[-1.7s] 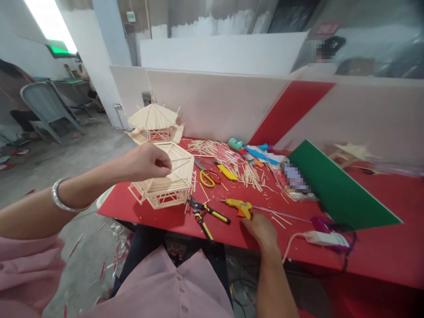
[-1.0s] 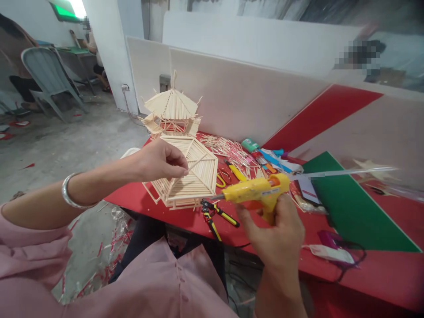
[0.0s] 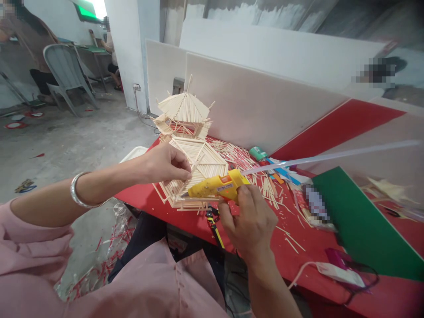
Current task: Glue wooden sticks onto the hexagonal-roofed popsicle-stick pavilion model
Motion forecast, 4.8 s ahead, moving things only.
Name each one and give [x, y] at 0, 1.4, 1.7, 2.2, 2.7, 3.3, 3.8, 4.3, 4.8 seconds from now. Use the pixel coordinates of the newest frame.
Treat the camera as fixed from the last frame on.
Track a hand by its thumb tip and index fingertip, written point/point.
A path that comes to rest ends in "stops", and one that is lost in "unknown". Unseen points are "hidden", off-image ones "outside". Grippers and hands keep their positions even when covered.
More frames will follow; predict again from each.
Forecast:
yellow hot glue gun: [223, 186] [258, 190] [270, 194] [279, 193] [278, 233] [284, 236] stops
thin wooden stick: [185, 185] [203, 196] [212, 195] [213, 198] [211, 200] [204, 196] [200, 196] [200, 196] [206, 199]
left hand: [189, 178]/[187, 180] [197, 184]/[197, 189] [197, 189]/[197, 194] [196, 193]/[194, 199] [197, 195]/[194, 199] [192, 191]/[191, 196] [187, 191]/[188, 196] [187, 191]/[187, 196] [198, 195]/[194, 195]
right hand: [226, 197]/[230, 183] [264, 202]/[264, 192] [273, 205]/[275, 199] [258, 203]/[281, 198] [278, 239]/[280, 243] [216, 199]/[210, 198] [212, 194]/[211, 198] [210, 194]/[210, 198] [223, 200]/[225, 186]

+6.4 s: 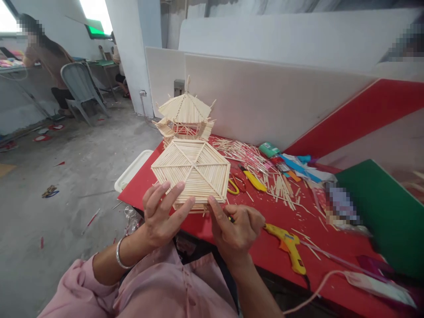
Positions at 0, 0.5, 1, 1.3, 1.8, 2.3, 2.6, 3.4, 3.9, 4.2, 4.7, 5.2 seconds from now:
yellow hot glue gun: [286, 239] [282, 235] [271, 233] [259, 232] [235, 209] [230, 205] [227, 208] [213, 221] [209, 217] [216, 200] [228, 171] [294, 226]
hexagonal-roofed stick pavilion model: [193, 172] [193, 172] [187, 175] [186, 173] [183, 164] [184, 163] [186, 164] [185, 164] [184, 164] [184, 163] [178, 162] [179, 163]
left hand: [182, 204]/[192, 201] [169, 208]/[150, 192] [170, 204]/[166, 198] [173, 201]/[172, 197] [177, 194]/[181, 193] [179, 194]/[182, 194] [180, 196]/[184, 194] [175, 195]/[179, 189] [160, 197]/[158, 188] [159, 178]/[162, 173] [168, 187]/[170, 183] [169, 191]/[167, 188]
right hand: [213, 206]/[209, 195] [286, 244]/[293, 237] unknown

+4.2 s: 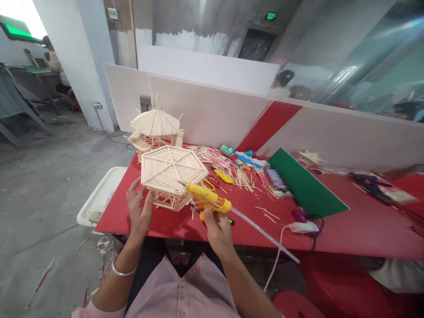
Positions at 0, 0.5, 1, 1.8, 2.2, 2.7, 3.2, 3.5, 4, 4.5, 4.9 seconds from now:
yellow hot glue gun: [209, 199] [212, 172] [260, 204] [244, 209] stops
thin wooden stick: hidden hidden hidden hidden [200, 164] [189, 187] [190, 186] [189, 188] [189, 188] [192, 190] [194, 190]
left hand: [150, 192]/[151, 187] [162, 199]/[162, 195] [162, 203]/[159, 200] [157, 219]/[156, 212] [154, 217]/[153, 214] [184, 182]/[178, 187] [179, 189]/[177, 194] [176, 189]/[174, 194] [175, 191]/[172, 193] [178, 192]/[175, 194] [180, 192]/[177, 196]
right hand: [206, 208]/[198, 206] [214, 181]/[204, 179] [261, 209]/[261, 220] [202, 183]/[203, 183] [198, 162]/[196, 161] [201, 179]/[196, 189] [197, 179]/[193, 183] [217, 198]/[212, 199] [207, 204]/[203, 208] [199, 207]/[196, 209] [201, 208]/[197, 210]

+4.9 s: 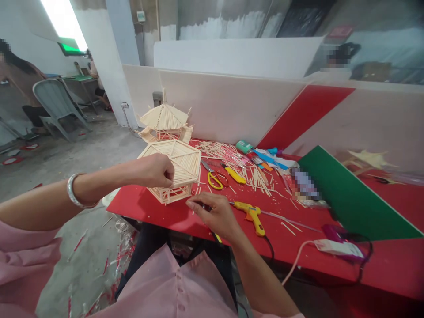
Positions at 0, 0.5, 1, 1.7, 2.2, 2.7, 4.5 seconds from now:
thin wooden stick: [182, 184] [188, 187] [189, 185] [191, 185] [192, 185] [191, 183] hidden
left hand: [167, 184]/[165, 187] [174, 186]/[171, 188] [173, 185]/[170, 187] [178, 185]/[174, 188] [177, 186]/[174, 187] [176, 182]/[174, 184] [166, 178]/[162, 183]
right hand: [189, 202]/[185, 204] [192, 203]/[189, 204] [203, 195]/[200, 196] [207, 192]/[204, 192] stops

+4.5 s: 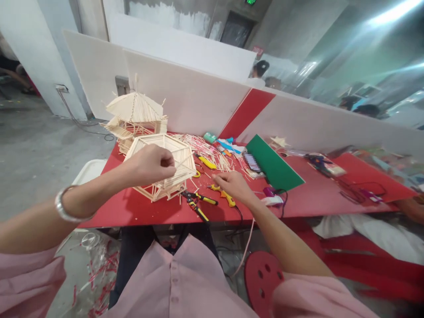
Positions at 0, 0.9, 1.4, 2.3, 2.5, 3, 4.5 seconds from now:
yellow hot glue gun: [225, 193] [231, 179] [218, 183] [216, 193] [216, 193] [214, 193] [219, 177]
thin wooden stick: hidden [163, 169] [190, 187] [186, 186] stops
left hand: [169, 173]/[166, 178] [182, 169]/[189, 176] [191, 179]/[190, 179] [189, 175]/[185, 181] stops

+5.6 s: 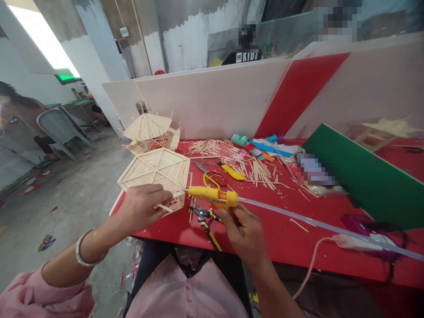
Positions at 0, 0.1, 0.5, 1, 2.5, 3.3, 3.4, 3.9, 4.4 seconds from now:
yellow hot glue gun: [215, 196] [215, 196] [215, 198] [214, 198] [210, 213] [192, 216] [193, 210] [177, 180] [175, 180]
thin wooden stick: [165, 208] [165, 209] [165, 208] [164, 209] [165, 209] [169, 221] [169, 222] hidden hidden
right hand: [221, 209]/[216, 210] [220, 210]/[216, 211] [219, 212]/[214, 210] [219, 212]/[214, 212] [217, 224]/[213, 209] [213, 228]/[195, 205] [209, 223]/[194, 202] [178, 190]/[188, 181] [174, 188]/[190, 179]

